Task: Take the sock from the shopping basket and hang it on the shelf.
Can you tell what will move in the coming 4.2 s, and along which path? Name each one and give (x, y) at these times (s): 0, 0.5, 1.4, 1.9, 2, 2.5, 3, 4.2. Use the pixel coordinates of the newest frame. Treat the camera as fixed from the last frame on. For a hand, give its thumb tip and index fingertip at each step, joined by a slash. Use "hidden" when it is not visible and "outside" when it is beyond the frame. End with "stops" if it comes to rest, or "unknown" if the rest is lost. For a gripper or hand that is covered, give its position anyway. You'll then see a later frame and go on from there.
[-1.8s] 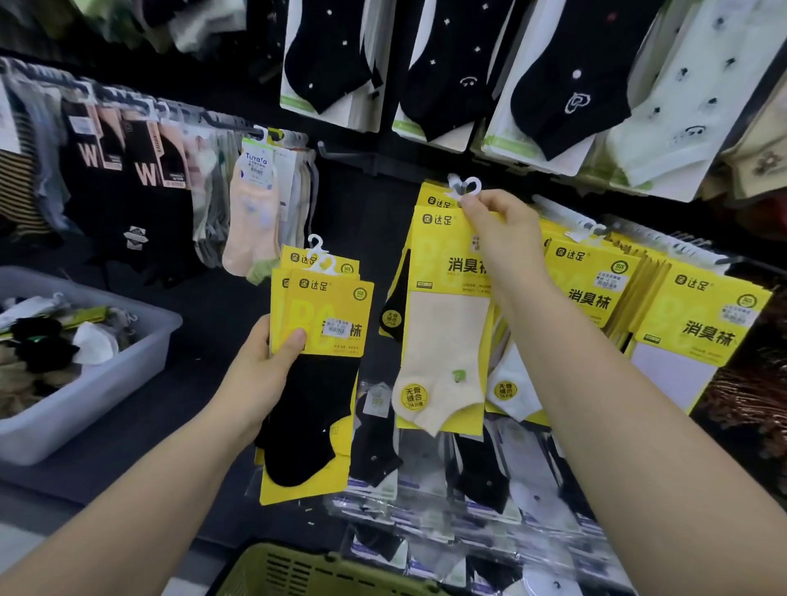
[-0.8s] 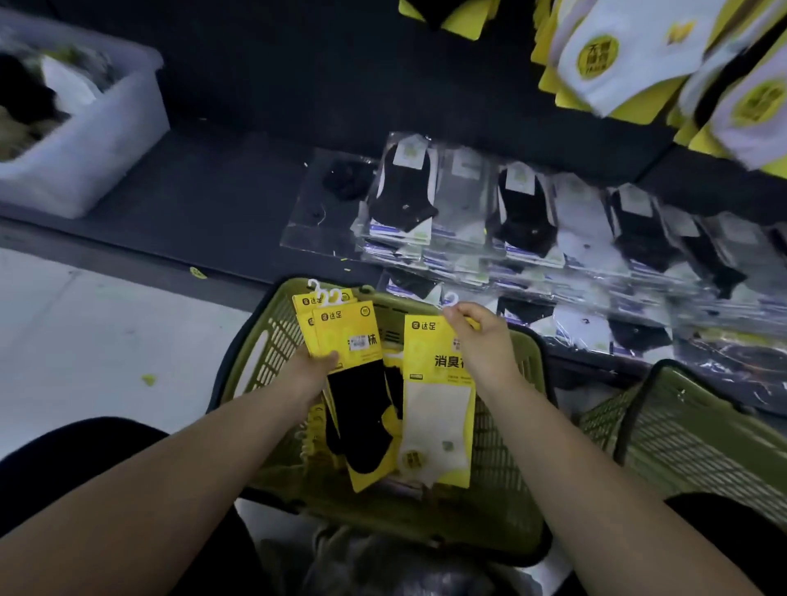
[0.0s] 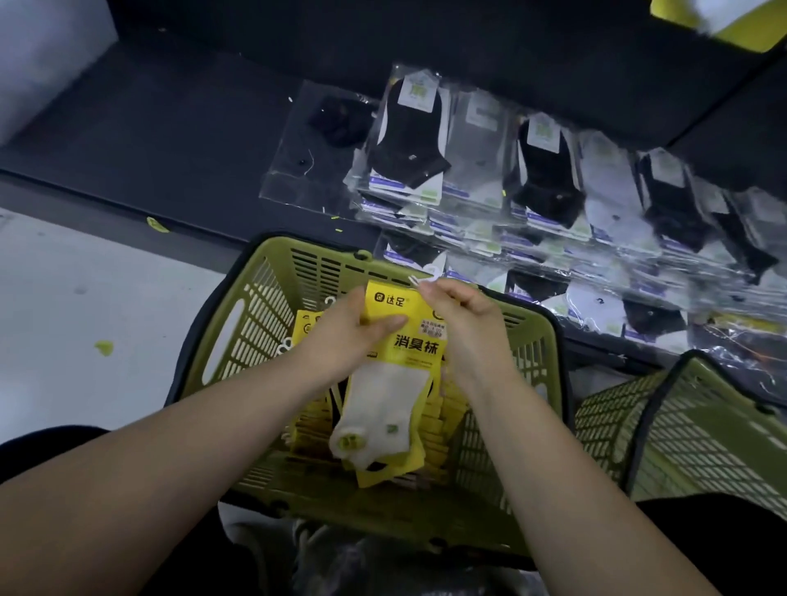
cream socks on yellow card: (392, 379) (385, 298) (373, 353) (378, 353) (376, 358) (373, 358) (361, 363) (383, 365)
black no-show socks on yellow card: (375, 412) (385, 442) stops
left hand: (406, 316)/(403, 301) (400, 268)/(395, 232) (420, 300)/(425, 287) (423, 291)/(426, 282) (423, 297)/(426, 289) (428, 303)/(430, 294) (432, 317)/(426, 307) (449, 318)/(443, 292)
right hand: (415, 285)/(413, 287) (450, 254)/(447, 258) (434, 275)/(436, 271) (434, 266)/(446, 268) (431, 275)/(441, 277) (434, 276)/(443, 278) (447, 311)/(454, 306) (461, 312)/(452, 282)

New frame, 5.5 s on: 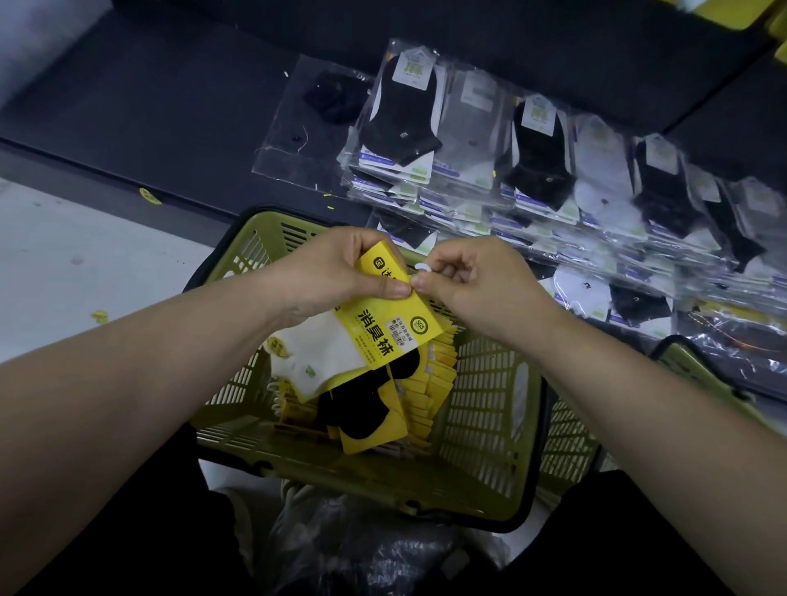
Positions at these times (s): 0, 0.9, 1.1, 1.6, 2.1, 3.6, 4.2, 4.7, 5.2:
cream socks on yellow card: (350, 329) (373, 259) (366, 262) (369, 239) (363, 43) outside hidden hidden hidden
black no-show socks on yellow card: (360, 403) (360, 403) (360, 403) (360, 403) (360, 403) (360, 403) (360, 371) (381, 370) (289, 361)
grey socks on yellow card: hidden hidden hidden hidden hidden hidden hidden (345, 403) (357, 376)
left hand: (413, 293)/(409, 274) (439, 166)/(434, 143) (447, 178)/(437, 156) (443, 124)/(431, 99) outside (434, 27)/(463, 4) (354, 301)/(360, 298) (331, 336)/(302, 333) (271, 314)/(270, 298)
right hand: (404, 276)/(422, 291) (432, 132)/(435, 141) (426, 151)/(430, 164) (446, 75)/(435, 66) outside (459, 58)/(477, 22) (337, 367)/(395, 323) (366, 367)/(364, 336) (335, 339)/(367, 319)

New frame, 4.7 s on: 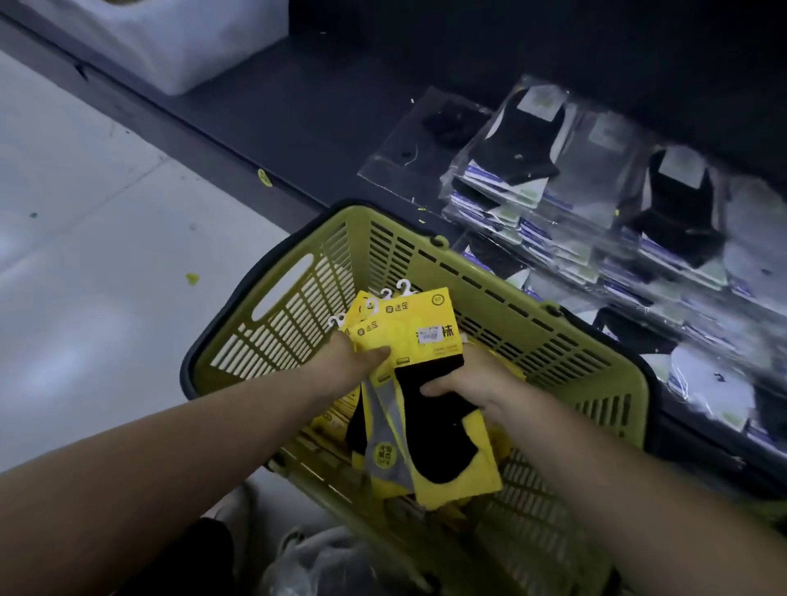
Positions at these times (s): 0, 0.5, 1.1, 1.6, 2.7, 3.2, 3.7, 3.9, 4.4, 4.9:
black no-show socks on yellow card: (433, 396) (334, 353) (323, 338) (290, 322) (270, 290) (229, 260) (245, 267) hidden hidden hidden
grey socks on yellow card: (382, 424) (403, 402) (391, 361) (387, 387) (335, 338) (296, 304) (317, 310) (321, 331) (243, 297) hidden
black no-show socks on yellow card: (459, 393) (459, 393) (459, 393) (459, 393) (459, 393) (414, 353) (421, 294) (376, 312) (285, 267) (290, 285)
left hand: (388, 344)/(359, 336) (335, 301)/(338, 287) (312, 276)/(319, 272) (287, 261)/(288, 252) (316, 287)/(296, 266) (277, 255)/(251, 230) (290, 265)/(279, 247) (312, 255)/(313, 258) (276, 242)/(230, 201) (283, 257)/(243, 218)
right hand: (417, 391)/(422, 357) (391, 352)/(430, 344) (394, 318)/(391, 327) (379, 358)/(407, 335) (365, 287)/(384, 265) (399, 385)/(421, 317) (416, 280)/(407, 276) (372, 290)/(377, 286) (354, 464)/(365, 390) (364, 443)/(358, 392)

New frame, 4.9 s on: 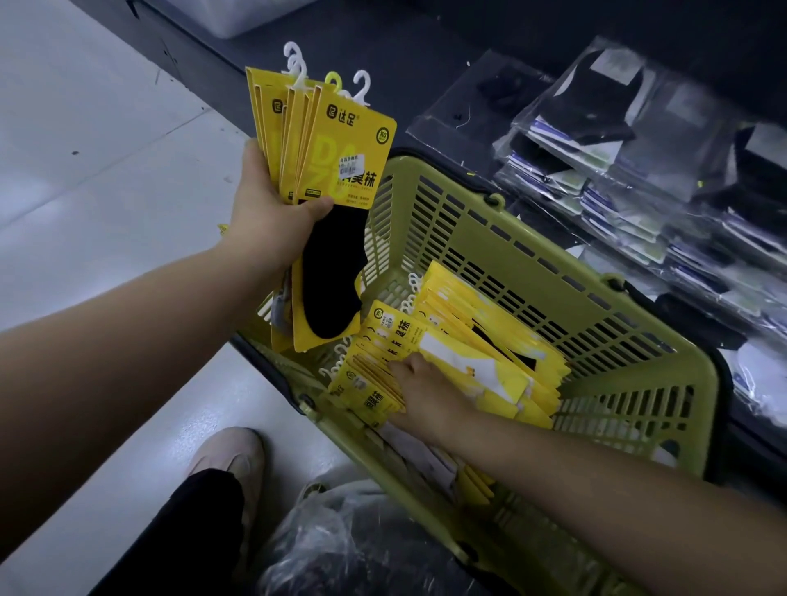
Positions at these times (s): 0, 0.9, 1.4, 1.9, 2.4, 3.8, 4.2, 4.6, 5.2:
black no-show socks on yellow card: (337, 221) (367, 148) hidden hidden hidden hidden hidden hidden hidden
lilac socks on yellow card: hidden (524, 317) (575, 20) outside outside hidden hidden hidden hidden
left hand: (330, 193)/(293, 146) (357, 164)/(324, 119) outside unknown
right hand: (389, 409)/(387, 358) (521, 273)/(519, 247) outside unknown

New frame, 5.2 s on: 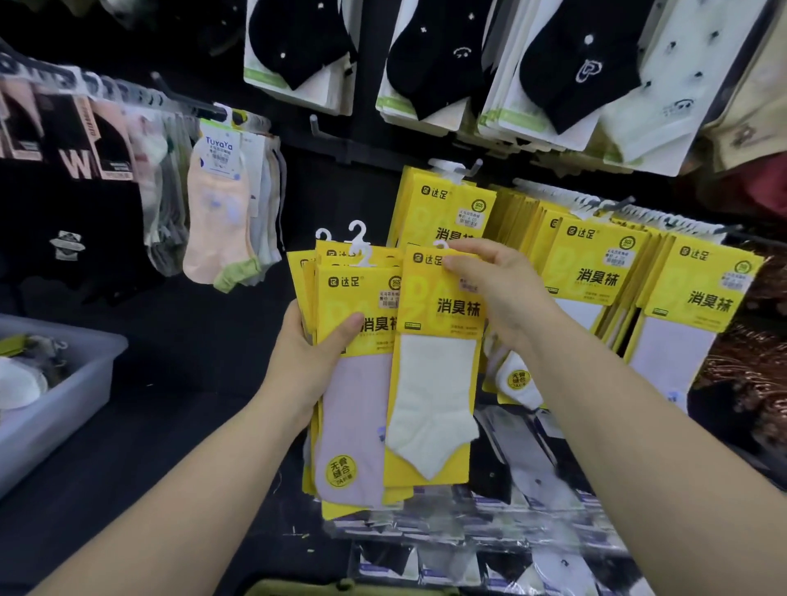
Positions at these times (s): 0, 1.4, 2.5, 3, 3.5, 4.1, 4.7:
black no-show socks on yellow card: hidden hidden hidden (352, 357) (310, 356) (325, 355) (440, 324)
white socks on yellow card: (437, 365) (447, 233) hidden hidden hidden hidden hidden
lilac socks on yellow card: (354, 387) (394, 383) (440, 277) (440, 277) (440, 277) hidden hidden
lilac socks on yellow card: hidden (332, 374) (355, 368) (422, 353) (472, 285) (427, 274) (427, 274)
left hand: (363, 314)/(338, 296) (356, 300)/(335, 279) (349, 297)/(325, 278) (366, 309)/(346, 284) (310, 306)/(289, 278) (326, 299)/(303, 276) (333, 316)/(307, 289)
right hand: (438, 254)/(438, 245) (395, 265)/(417, 253) (388, 239)/(412, 248) (458, 251)/(467, 238) (485, 169)/(494, 176) (445, 212)/(478, 200) (469, 229)/(485, 207)

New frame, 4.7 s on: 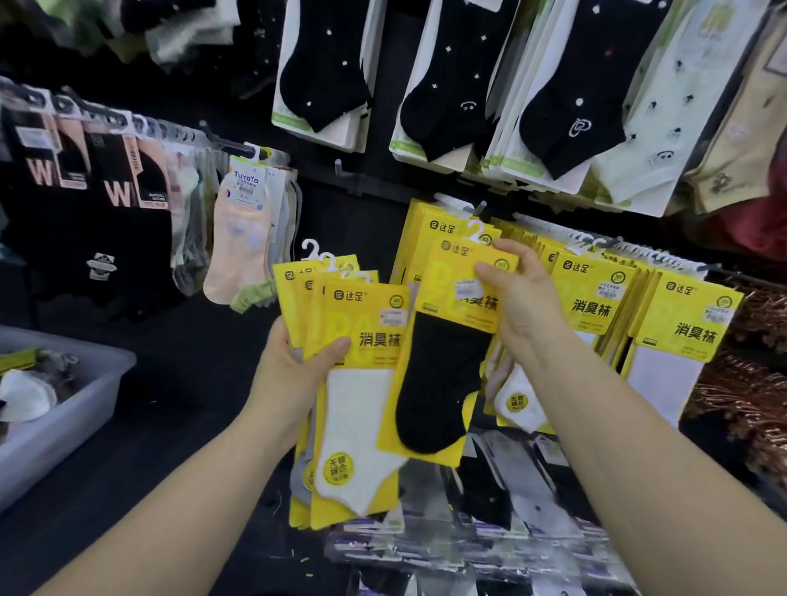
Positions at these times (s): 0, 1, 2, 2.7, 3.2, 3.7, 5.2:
grey socks on yellow card: hidden (323, 390) (318, 395) (368, 399) (451, 346) (455, 330) hidden
black no-show socks on yellow card: (445, 348) (457, 290) hidden hidden hidden hidden hidden
white socks on yellow card: (359, 399) (387, 390) (446, 307) (417, 301) (417, 301) (417, 301) hidden
black ankle socks on yellow card: hidden hidden hidden hidden (335, 398) (321, 393) (449, 326)
left hand: (347, 337)/(323, 313) (345, 325)/(326, 288) (324, 326)/(306, 294) (368, 335)/(349, 302) (328, 322)/(320, 303) (319, 315)/(313, 295) (316, 315)/(318, 296)
right hand: (473, 261)/(488, 242) (392, 287)/(416, 274) (482, 205)/(481, 203) (390, 287)/(417, 276) (492, 243)/(493, 240) (472, 216)/(470, 221) (477, 218)/(474, 218)

